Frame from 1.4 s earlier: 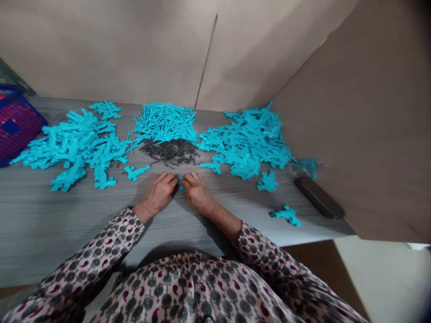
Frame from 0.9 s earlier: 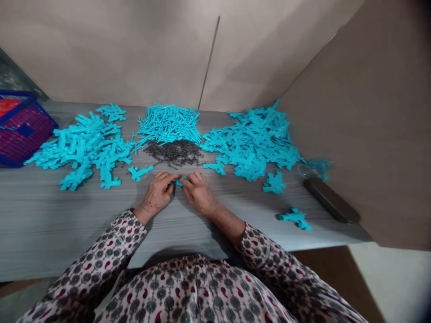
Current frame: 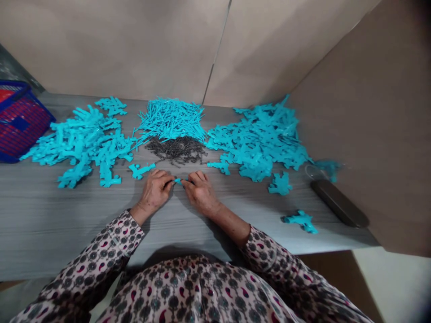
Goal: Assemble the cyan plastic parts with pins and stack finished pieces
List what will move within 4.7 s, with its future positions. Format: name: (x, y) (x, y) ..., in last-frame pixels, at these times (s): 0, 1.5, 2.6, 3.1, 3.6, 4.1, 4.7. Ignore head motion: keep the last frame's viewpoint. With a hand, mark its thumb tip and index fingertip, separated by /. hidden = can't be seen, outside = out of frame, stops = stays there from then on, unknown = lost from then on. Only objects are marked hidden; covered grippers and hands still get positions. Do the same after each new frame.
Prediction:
cyan toy gun shell half: (141, 170) (142, 170) (194, 178) (190, 176) (185, 179) stops
left hand: (175, 181)/(177, 181) (146, 171)/(147, 166) (182, 175)/(185, 169) (178, 177)/(179, 174) (176, 179)/(177, 178) stops
right hand: (183, 185)/(179, 183) (186, 185)/(180, 183) (199, 171)/(195, 169) (201, 169)/(198, 167) (205, 176)/(200, 175) (200, 177)/(195, 180) (197, 180)/(192, 180)

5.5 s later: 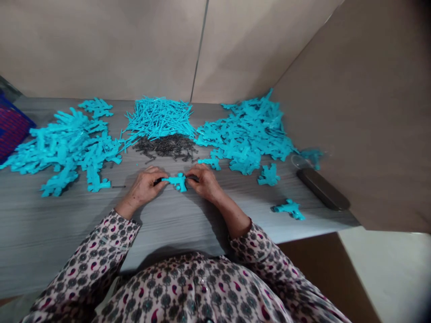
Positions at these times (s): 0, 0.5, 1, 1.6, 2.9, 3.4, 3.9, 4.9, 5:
left hand: (170, 181)/(170, 180) (167, 182)/(169, 181) (166, 182)/(170, 180) (164, 182)/(171, 181) (162, 182)/(170, 180) (160, 183)/(170, 179) (168, 183)/(173, 180) stops
right hand: (188, 179)/(184, 179) (187, 180)/(184, 180) (187, 180)/(184, 182) (182, 179)/(177, 175) (180, 180)/(174, 179) (181, 181)/(175, 180) (180, 182)/(174, 180) (189, 176)/(183, 179) (189, 177)/(184, 180)

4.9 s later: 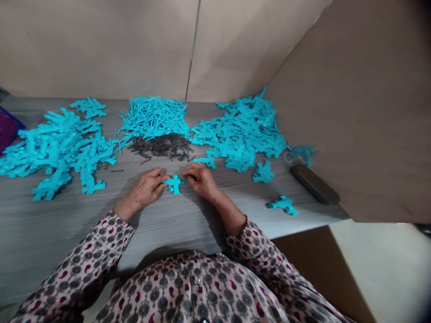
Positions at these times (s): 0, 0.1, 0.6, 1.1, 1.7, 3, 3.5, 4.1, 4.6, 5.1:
right hand: (186, 176)/(180, 178) (185, 177)/(180, 180) (184, 180)/(177, 180) (182, 179)/(176, 178) (184, 181)/(179, 180) (181, 187)/(170, 183) (183, 195)/(168, 186) (186, 195)/(170, 188) (189, 202)/(171, 193) (188, 199)/(172, 191)

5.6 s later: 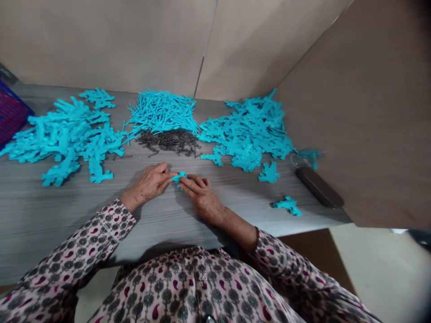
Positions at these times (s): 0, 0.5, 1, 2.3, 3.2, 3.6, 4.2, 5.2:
cyan toy gun shell half: (178, 177) (178, 177) (176, 179) (175, 177) (176, 180) (177, 178) (180, 179) (185, 185)
cyan toy gun half with spring mechanism: hidden hidden hidden hidden hidden (178, 181) (180, 182) (185, 188)
left hand: (173, 180)/(178, 177) (173, 180)/(177, 178) (173, 180)/(176, 179) (172, 180)/(175, 179) (171, 181)/(175, 180) (173, 180)/(175, 180) (178, 181)/(180, 180) (182, 190)/(180, 193)
right hand: (190, 195)/(176, 186) (182, 192)/(176, 189) (180, 185)/(175, 187) (180, 185)/(176, 189) (181, 179)/(174, 177) (182, 178)/(177, 170) (181, 184)/(179, 181) (185, 189)/(181, 187)

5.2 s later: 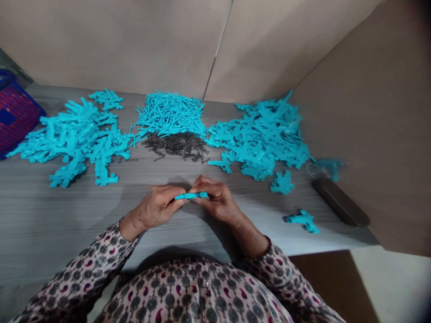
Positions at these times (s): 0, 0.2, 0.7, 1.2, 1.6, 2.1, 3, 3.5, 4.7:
cyan toy gun shell half: (191, 195) (192, 195) (192, 195) (193, 192) (193, 197) (195, 205) (190, 193) (191, 194) (195, 194)
cyan toy gun half with spring mechanism: (191, 197) (192, 197) (192, 197) (194, 194) (193, 199) (195, 207) (190, 194) (191, 195) hidden
left hand: (187, 199)/(185, 201) (187, 200)/(186, 200) (189, 200)/(179, 207) (189, 194)/(177, 203) (185, 183)/(175, 201) (189, 198)/(176, 212) (183, 195)/(188, 192) (186, 196)/(188, 196) (186, 189)/(182, 194)
right hand: (191, 200)/(186, 197) (193, 200)/(187, 197) (193, 200)/(188, 198) (193, 196)/(190, 194) (190, 197)/(187, 198) (193, 204)/(188, 204) (191, 198)/(187, 194) (192, 197)/(189, 198) (202, 185)/(194, 175)

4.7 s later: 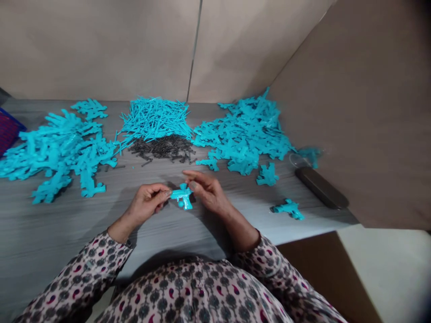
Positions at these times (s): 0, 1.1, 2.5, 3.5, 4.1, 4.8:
left hand: (173, 192)/(170, 197) (171, 197)/(176, 194) (173, 200)/(177, 199) (176, 202)/(175, 194) (174, 197)/(172, 214) (175, 202)/(169, 215)
right hand: (188, 186)/(180, 176) (180, 198)/(176, 195) (180, 199)/(176, 198) (182, 199)/(178, 201) stops

